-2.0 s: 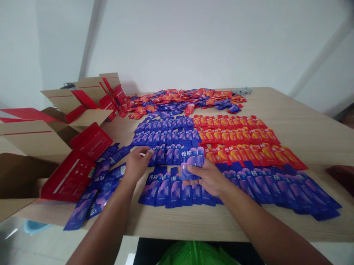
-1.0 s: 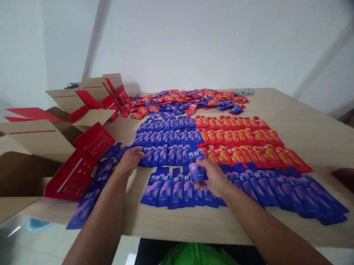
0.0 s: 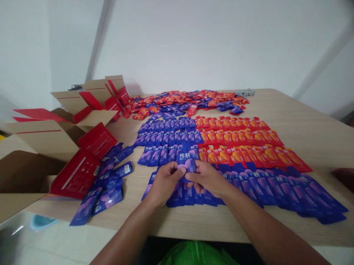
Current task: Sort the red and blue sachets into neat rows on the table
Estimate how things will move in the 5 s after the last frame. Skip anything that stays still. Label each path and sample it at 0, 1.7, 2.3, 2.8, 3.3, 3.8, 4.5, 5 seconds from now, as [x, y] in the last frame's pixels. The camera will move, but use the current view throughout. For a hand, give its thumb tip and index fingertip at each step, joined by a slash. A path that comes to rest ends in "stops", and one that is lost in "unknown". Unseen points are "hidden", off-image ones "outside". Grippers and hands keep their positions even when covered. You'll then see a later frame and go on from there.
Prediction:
blue sachet: [186, 160] [137, 156] stops
bunch of blue sachets: hidden [125, 151] [113, 140] [178, 184] [190, 166] [192, 165] [200, 168] [202, 168]
blue sachet: [122, 171] [122, 171] [122, 171] [122, 171] [123, 170] [124, 169] [128, 150] [190, 172]
left hand: [187, 168]/[182, 175] [132, 154]/[127, 150] [117, 136]/[110, 135] [179, 171]/[171, 174] unknown
right hand: [183, 174]/[185, 172] [194, 212]/[192, 207] [196, 227]/[193, 221] [171, 191]/[173, 184] [185, 168]/[185, 166] [188, 168]/[188, 164] [205, 154]/[189, 159] [202, 157]/[195, 177]

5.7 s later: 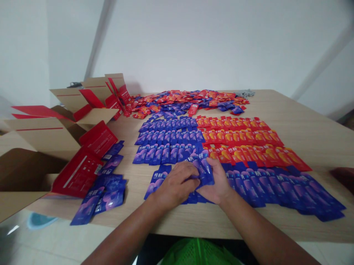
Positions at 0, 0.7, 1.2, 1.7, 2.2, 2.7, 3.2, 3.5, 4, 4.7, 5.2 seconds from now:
bunch of blue sachets: [201, 169] [201, 166] [202, 164] [202, 163] [203, 163] [209, 154] [199, 165] [196, 167] [198, 175] [202, 165] [202, 165]
few blue sachets: [113, 156] [118, 146] [117, 141] [117, 137] [184, 155] [186, 162] [188, 171] [189, 179] [197, 175] hidden hidden
small pile of blue sachets: [103, 197] [103, 197] [103, 197] [103, 197] [103, 197] [103, 197] [103, 197] [103, 197] [103, 197] [113, 187] [132, 182]
left hand: [195, 184]/[201, 187] [130, 147]/[124, 144] unknown
right hand: [205, 157]/[196, 163] [197, 171]/[194, 161] [198, 172]/[195, 159] [197, 172]/[194, 158] [197, 161]/[195, 158] [201, 160]/[198, 154] [194, 166]/[188, 164] [194, 180]/[186, 179] [198, 179]/[191, 173] [203, 170]/[194, 158] [202, 170]/[194, 158]

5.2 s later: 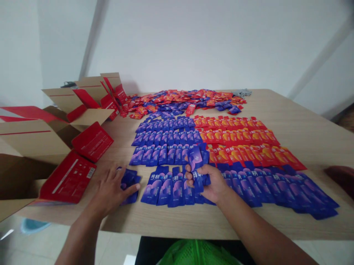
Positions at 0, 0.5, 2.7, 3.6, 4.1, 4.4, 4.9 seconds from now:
bunch of blue sachets: [199, 166] [198, 166] [198, 152] [201, 150] stops
small pile of blue sachets: [127, 185] [128, 189] [186, 156] [179, 153] hidden hidden hidden
blue sachet: hidden hidden hidden hidden [181, 145] [158, 149] [148, 189]
left hand: [136, 182]/[124, 166] [136, 181]/[128, 177] [190, 141]/[191, 143] [171, 130]/[175, 139] [184, 139]/[180, 138] [162, 140]/[158, 138] [153, 178]/[148, 168]
right hand: [198, 172]/[190, 159] [198, 172]/[191, 159] [192, 152]/[195, 148] [196, 152]/[197, 148] stops

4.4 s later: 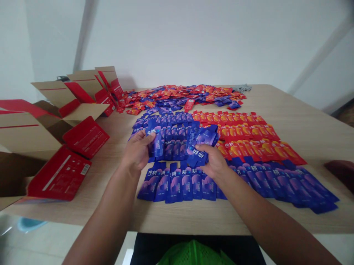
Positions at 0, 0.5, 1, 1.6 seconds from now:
bunch of blue sachets: [201, 144] [200, 144] [199, 145] [193, 151]
blue sachet: [154, 143] [144, 185] [147, 183] [145, 174]
left hand: [159, 135]/[155, 133] [150, 174]/[145, 164] [147, 171]/[148, 166] [197, 149]/[191, 139]
right hand: [195, 147]/[197, 143] [194, 148]/[197, 142] [192, 149]/[196, 144] [185, 159]/[185, 151]

